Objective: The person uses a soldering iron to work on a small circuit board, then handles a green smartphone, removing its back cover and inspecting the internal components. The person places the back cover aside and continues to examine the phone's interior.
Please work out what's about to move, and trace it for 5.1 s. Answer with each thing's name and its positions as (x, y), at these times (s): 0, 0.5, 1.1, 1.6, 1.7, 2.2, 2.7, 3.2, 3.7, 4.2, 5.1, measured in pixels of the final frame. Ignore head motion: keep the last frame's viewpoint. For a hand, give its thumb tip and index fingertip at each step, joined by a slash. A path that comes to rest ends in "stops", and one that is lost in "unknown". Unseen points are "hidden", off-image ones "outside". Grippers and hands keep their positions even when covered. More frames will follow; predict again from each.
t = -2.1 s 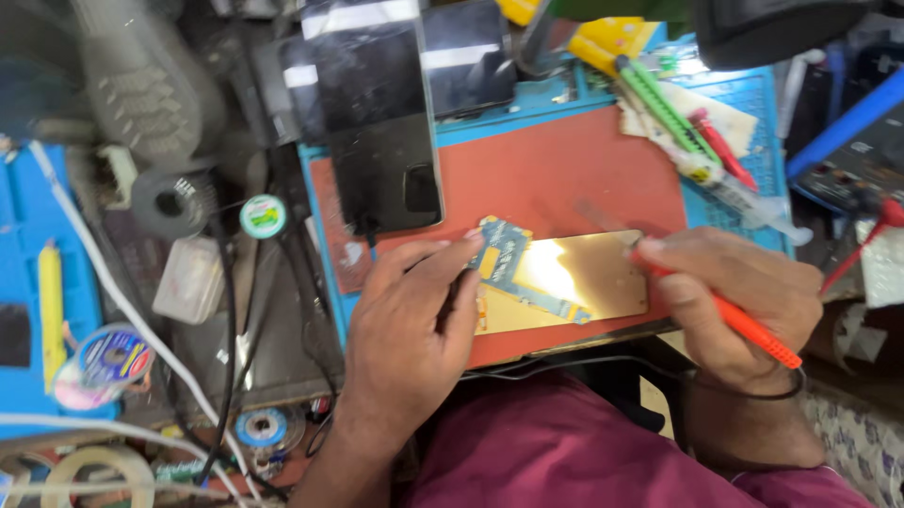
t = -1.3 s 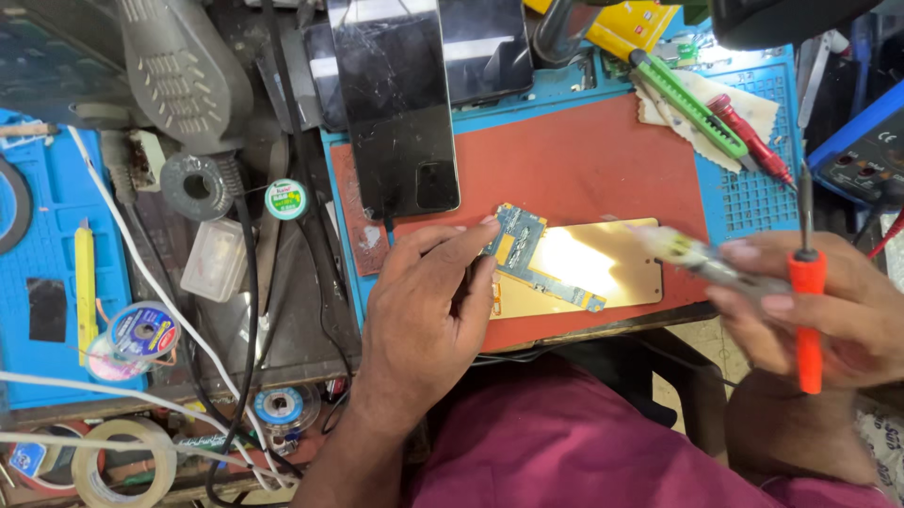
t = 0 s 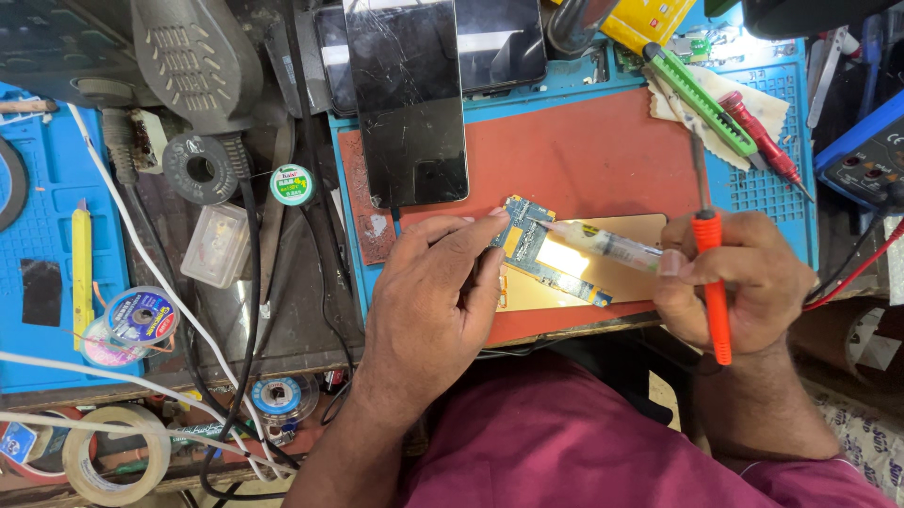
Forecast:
orange-handled soldering iron: (710, 260) (777, 283) (663, 280) (668, 275) (666, 283) (667, 288) (670, 293) (679, 293) (684, 287) stops
flux syringe: (617, 247) (738, 167) stops
small blue circuit board: (530, 244) (542, 241) (553, 237) (554, 238) (555, 242) (553, 250) (556, 256) (561, 264) (565, 257) (569, 251) (568, 248)
left hand: (502, 258)/(501, 217) (512, 255)/(512, 211) (519, 251)/(519, 209) (520, 255)/(523, 210) (521, 257)/(525, 213) (519, 266)/(523, 223) (522, 270)/(526, 227) (526, 277)/(530, 234) (531, 272)/(534, 229) (533, 267)/(537, 223) (533, 264)/(537, 220)
right hand: (669, 250)/(701, 256) (744, 297)/(755, 234) (627, 270)/(626, 237) (633, 263)/(632, 232) (629, 270)/(626, 239) (629, 274)/(628, 245) (630, 285)/(626, 253) (637, 277)/(639, 249) (643, 274)/(642, 245) stops

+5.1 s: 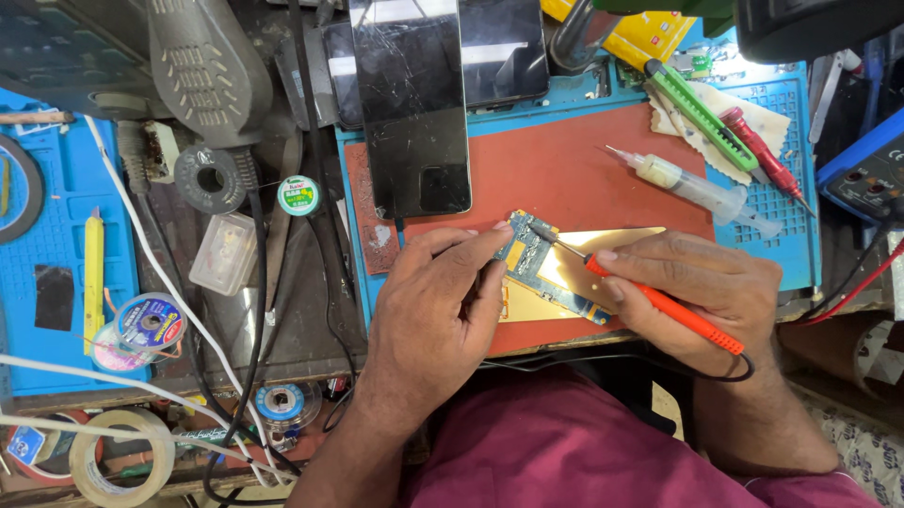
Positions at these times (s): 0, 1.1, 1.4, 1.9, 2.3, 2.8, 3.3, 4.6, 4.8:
orange-handled soldering iron: (647, 292) (688, 259) (714, 278) (685, 301) (608, 308) (656, 256) (637, 254) (710, 379) (687, 366)
small blue circuit board: (531, 258) (561, 235) stops
green smartphone: (411, 104) (411, 104) (439, 47) (433, 193) (510, 320) (573, 294) (553, 303) (709, 293) (680, 285)
yellow-backed phone panel: hidden hidden hidden hidden hidden hidden hidden (455, 320) (435, 298)
left hand: (500, 273)/(503, 230) (513, 243)/(496, 193) (501, 130)/(413, 25) (469, 281)/(344, 133) (547, 399)/(478, 242) (590, 390)/(540, 239) (561, 392)/(517, 232) (388, 388)/(430, 184) (345, 361)/(414, 142)
right hand: (613, 282)/(612, 254) (687, 255)/(675, 230) (690, 250)/(667, 227) (647, 296)/(639, 273) (553, 410)/(572, 289) (596, 366)/(626, 240) (588, 359)/(605, 246) (592, 371)/(676, 240) (578, 364)/(649, 238)

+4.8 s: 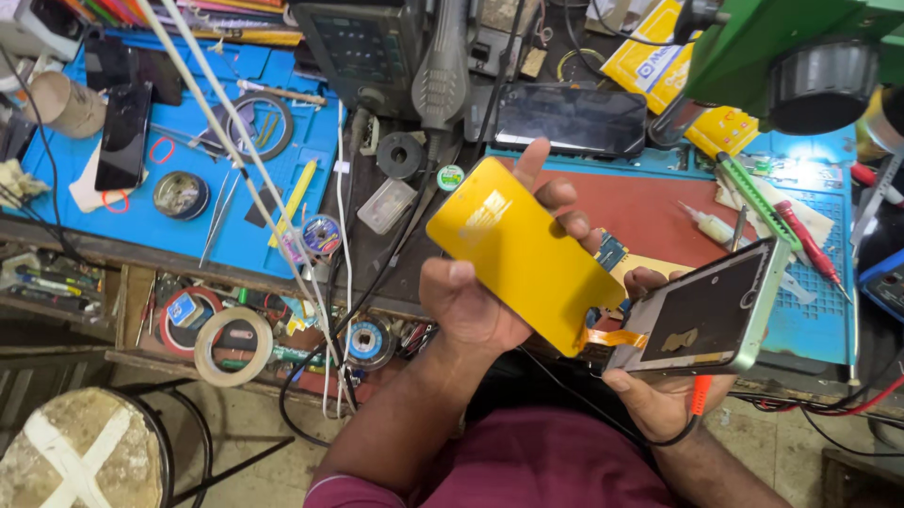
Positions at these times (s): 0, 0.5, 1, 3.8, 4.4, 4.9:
orange-handled soldering iron: (701, 392) (677, 389) (705, 271) (641, 368) (796, 393) (732, 373)
green smartphone: (702, 313) (712, 330) (700, 337) (493, 228) (605, 119) (637, 111)
yellow-backed phone panel: (525, 255) (532, 224) (522, 209) hidden hidden hidden
left hand: (462, 269)/(539, 162) (456, 219)/(543, 134) (428, 190)/(518, 109) (538, 242)/(477, 91) (590, 159)/(623, 60) (627, 144)/(632, 64)
right hand: (608, 373)/(686, 285) (600, 368)/(669, 277) (581, 349)/(655, 259) (580, 375)/(635, 323) (798, 413)/(809, 368) (722, 355)/(721, 330)

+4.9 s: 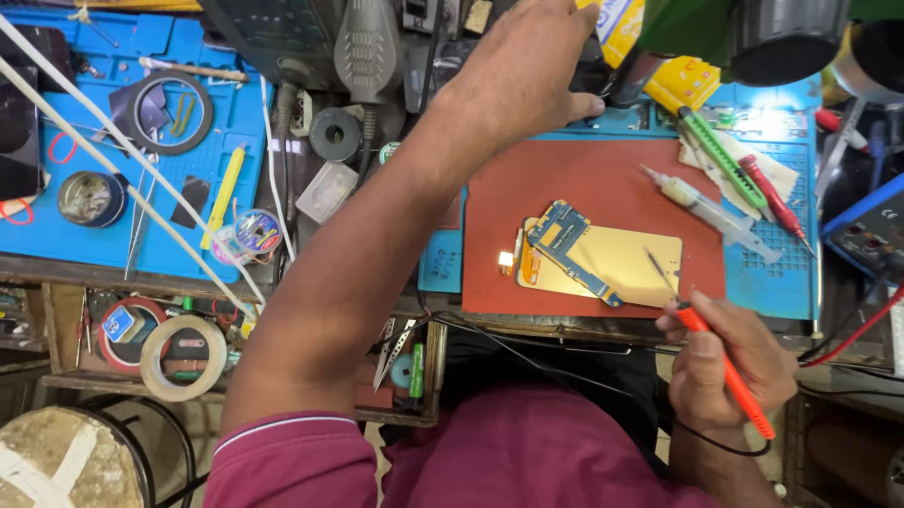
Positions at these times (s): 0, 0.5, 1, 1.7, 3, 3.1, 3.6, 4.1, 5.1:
orange-handled soldering iron: (710, 346) (524, 305) (497, 283) (493, 279) (659, 304) (655, 298) (645, 300) (641, 302) (649, 295)
green smartphone: (600, 71) (513, 87) stops
left hand: (592, 109)/(592, 17) (435, 239)/(416, 189) (442, 255)/(425, 222) (442, 254)/(423, 224) (558, 273)/(541, 205) (557, 267)/(540, 203) (550, 273)/(531, 204) stops
right hand: (700, 329)/(698, 301) (509, 294)/(507, 267) (482, 275)/(476, 247) (480, 269)/(474, 240) (626, 285)/(630, 261) (617, 281)/(622, 258) (608, 291)/(617, 260) (604, 290)/(612, 258) (612, 284)/(621, 257)

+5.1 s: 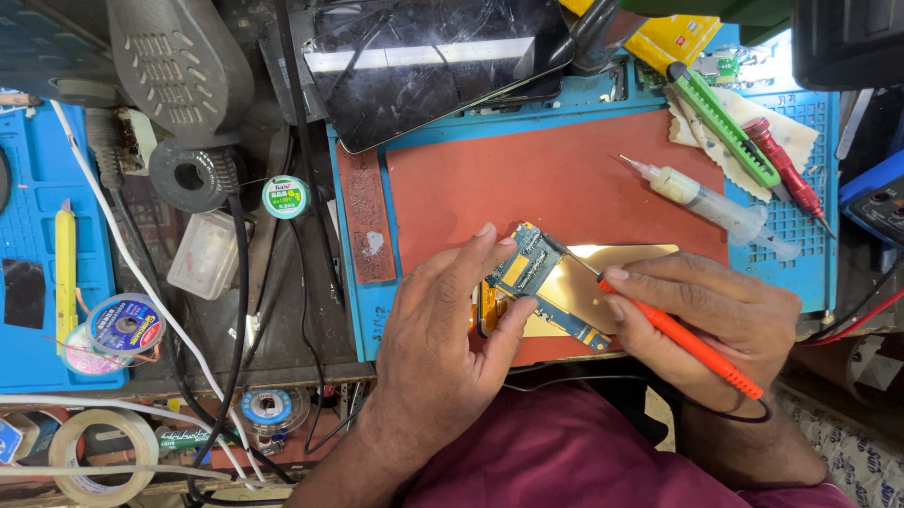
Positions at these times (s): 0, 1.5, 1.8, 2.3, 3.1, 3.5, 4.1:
orange-handled soldering iron: (657, 319) (462, 351) (464, 350) (510, 396) (653, 333) stops
left hand: (531, 308)/(489, 228) (383, 293)/(317, 251) (387, 292)/(319, 253) (380, 299)/(322, 258) (529, 300)/(506, 251) stops
right hand: (609, 304)/(617, 272) (447, 344)/(436, 318) (451, 341)/(438, 317) (499, 371)/(496, 352) (620, 321)/(621, 286) stops

